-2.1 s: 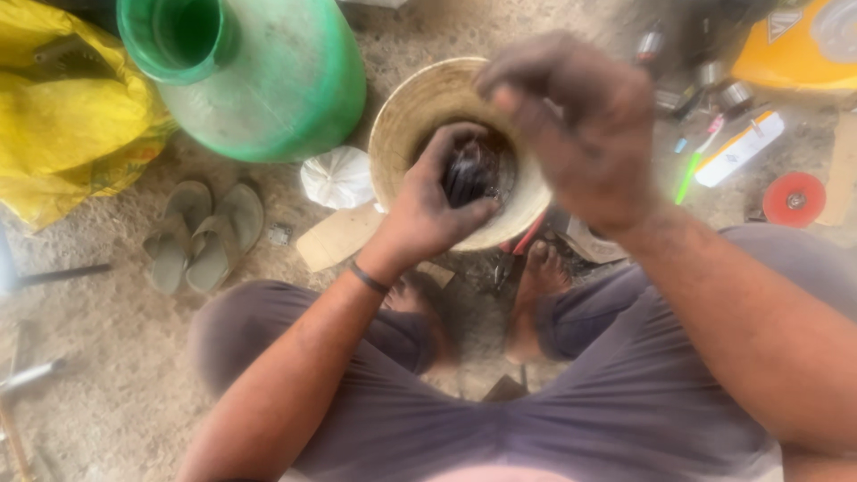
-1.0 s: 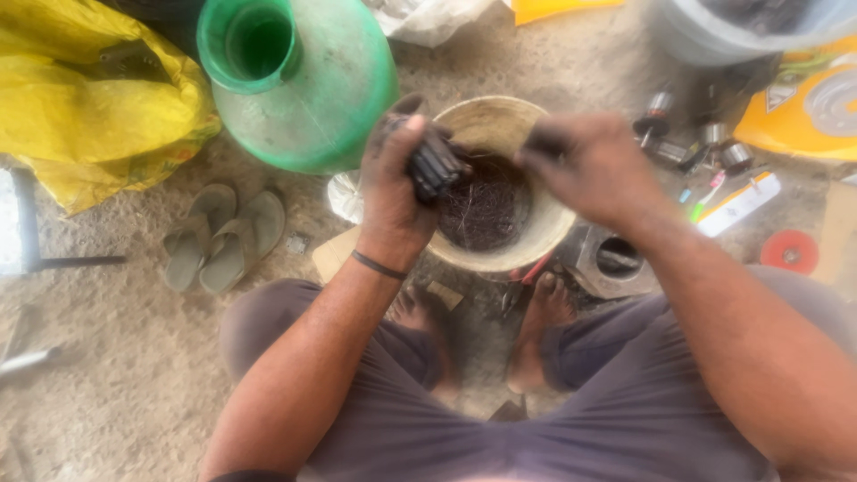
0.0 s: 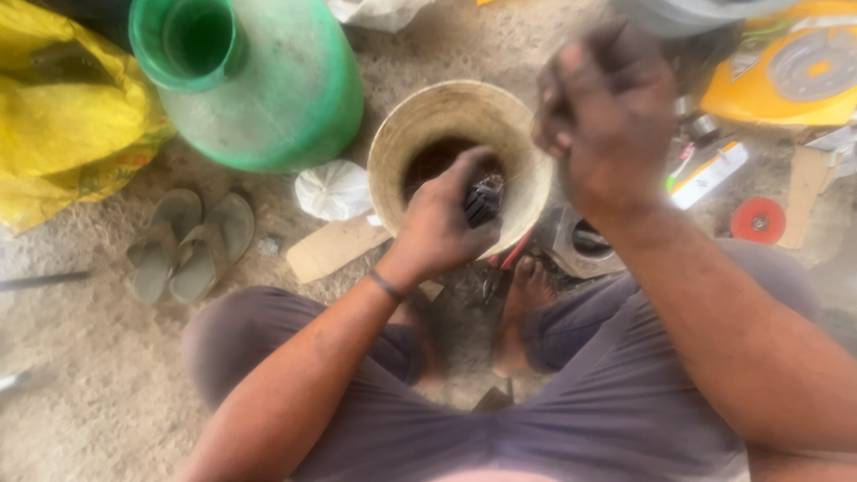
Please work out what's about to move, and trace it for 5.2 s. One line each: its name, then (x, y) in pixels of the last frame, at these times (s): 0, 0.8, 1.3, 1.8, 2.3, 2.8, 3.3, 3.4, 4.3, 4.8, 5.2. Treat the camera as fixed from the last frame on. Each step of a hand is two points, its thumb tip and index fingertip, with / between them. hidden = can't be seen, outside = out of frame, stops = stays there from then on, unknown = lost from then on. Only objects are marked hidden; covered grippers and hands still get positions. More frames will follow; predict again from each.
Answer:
dark slotted motor armature: (482, 199) (442, 171) (396, 177) (394, 165) (398, 190) (421, 152) (465, 165) (465, 159) (487, 158) (502, 187) (510, 177)
thin copper wire: hidden hidden hidden hidden hidden hidden hidden hidden (572, 84) (542, 129) (526, 155)
left hand: (495, 223)/(499, 150) (464, 200)/(446, 136) (429, 171)/(389, 143) (418, 159)/(373, 127) (386, 137)/(366, 125) (430, 106)/(410, 90) (478, 136)/(453, 122) (469, 122)/(456, 112) (513, 159)/(507, 110) (510, 211)/(502, 155) (521, 198)/(506, 145)
right hand: (563, 44)/(561, 73) (511, 19)/(522, 44) (481, 224)/(481, 209) (487, 247)/(487, 237) (554, 153)/(553, 140) (559, 133)/(561, 108) (513, 164)/(507, 160) (520, 148)/(512, 150) (637, 39)/(616, 63) (569, 75)/(575, 84) (526, 172)/(542, 161)

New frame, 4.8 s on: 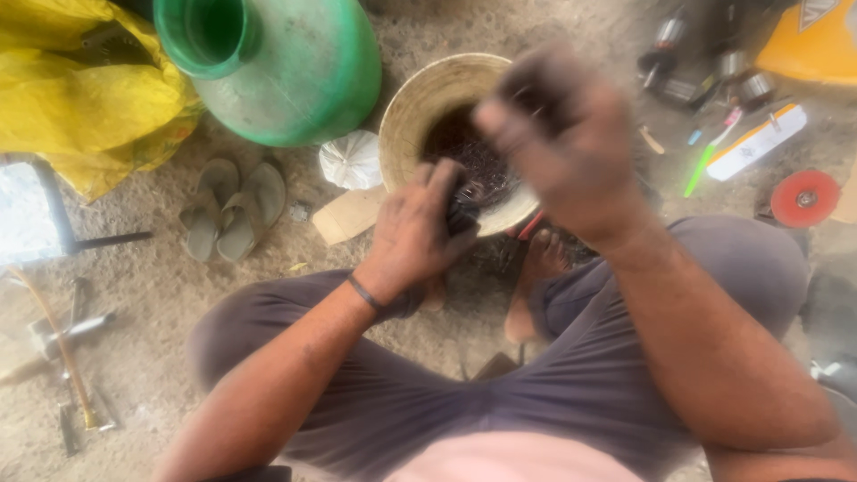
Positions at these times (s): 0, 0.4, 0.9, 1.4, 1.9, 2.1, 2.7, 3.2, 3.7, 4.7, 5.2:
dark slotted motor armature: (462, 205) (464, 199) (453, 197) (419, 160) (402, 184) (395, 181) (426, 194) (461, 193) (410, 144) (448, 191) (446, 178)
thin copper wire: (484, 159) (481, 176) (462, 190) (436, 208) (450, 186) (443, 192) (484, 109) (497, 144) (446, 189) hidden hidden
left hand: (471, 228)/(461, 173) (476, 219)/(459, 167) (477, 215)/(462, 171) (389, 149)/(408, 133) (389, 143)/(396, 117) (370, 143)/(393, 114) (443, 183)/(443, 152) (485, 231)/(468, 154) (422, 154)/(387, 97) (476, 218)/(459, 154) (473, 208)/(444, 134)
right hand: (494, 115)/(509, 118) (481, 193)/(499, 182) (467, 168)/(486, 167) (478, 185)/(472, 182) (455, 207)/(453, 182) (445, 204)/(450, 191) (507, 107)/(514, 105) (534, 107)/(537, 110) (452, 204)/(457, 191) (628, 42)/(610, 62) (496, 178)/(502, 163)

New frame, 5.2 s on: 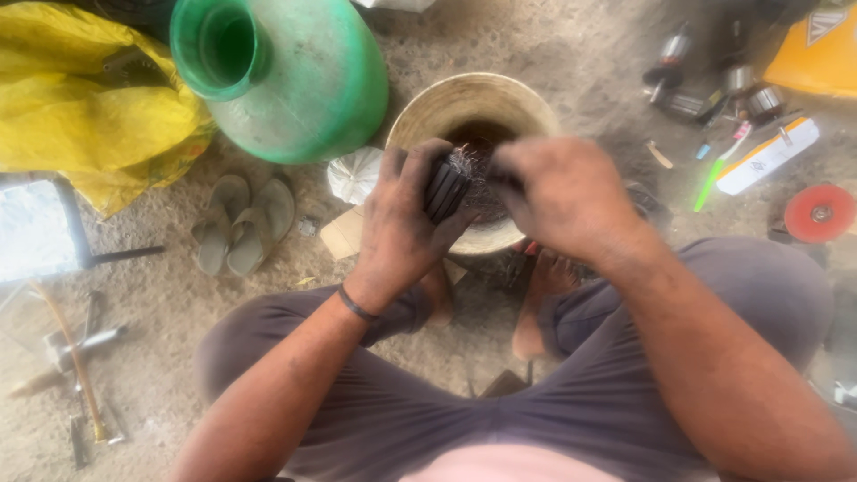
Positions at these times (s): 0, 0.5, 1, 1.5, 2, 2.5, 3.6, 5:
dark slotted motor armature: (447, 187) (433, 181) (391, 157) (395, 179) (426, 190) (445, 201) (366, 182) (346, 160)
thin copper wire: hidden hidden (438, 208) (448, 191) (480, 133) (525, 125) hidden (474, 165)
left hand: (475, 217)/(445, 145) (472, 203)/(428, 140) (362, 138)/(377, 121) (376, 154)/(389, 112) (449, 201)/(442, 139) (483, 236)/(451, 169) (369, 158)/(378, 110) (337, 124)/(335, 108)
right hand: (497, 187)/(502, 172) (477, 164)/(476, 159) (455, 190)/(451, 188) (460, 201)/(468, 198) (519, 108)/(518, 117) (508, 131)/(503, 132) (507, 120)/(508, 136) (512, 166)/(527, 160)

